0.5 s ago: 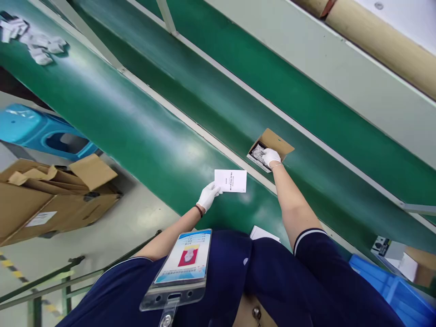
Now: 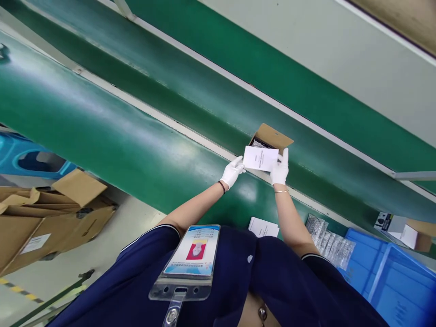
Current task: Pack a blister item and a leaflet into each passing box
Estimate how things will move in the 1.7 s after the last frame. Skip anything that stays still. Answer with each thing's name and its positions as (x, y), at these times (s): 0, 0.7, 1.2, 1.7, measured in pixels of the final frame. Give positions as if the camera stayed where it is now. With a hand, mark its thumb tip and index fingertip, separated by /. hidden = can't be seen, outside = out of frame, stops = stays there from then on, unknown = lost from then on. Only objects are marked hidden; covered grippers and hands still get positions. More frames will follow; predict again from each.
white printed leaflet: (261, 159) (286, 156) stops
white printed leaflet: (264, 228) (264, 228) (273, 208) hidden
left hand: (242, 166)/(242, 158) (215, 193)/(215, 188) (227, 192)/(229, 187) (241, 197)/(242, 192)
right hand: (274, 160)/(284, 150) (279, 175)/(288, 168) (277, 212)/(283, 211) unknown

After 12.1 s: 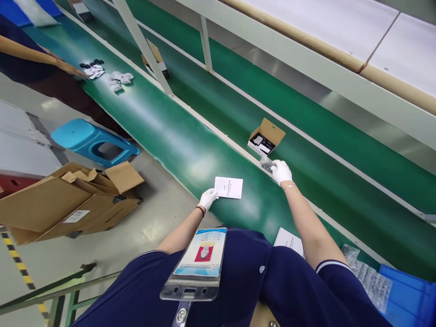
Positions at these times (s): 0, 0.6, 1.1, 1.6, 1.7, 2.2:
white printed leaflet: (228, 188) (251, 179) (294, 166) (304, 173) stops
left hand: (217, 192)/(219, 191) (234, 184)/(237, 183) (267, 171)/(268, 167) (227, 202)/(228, 199) (233, 204)/(234, 200) (247, 210)/(248, 207)
right hand: (273, 168)/(272, 164) (278, 163)/(280, 161) (300, 176)/(300, 171) (311, 206)/(320, 203) (307, 238)/(320, 241) (284, 240)/(295, 240)

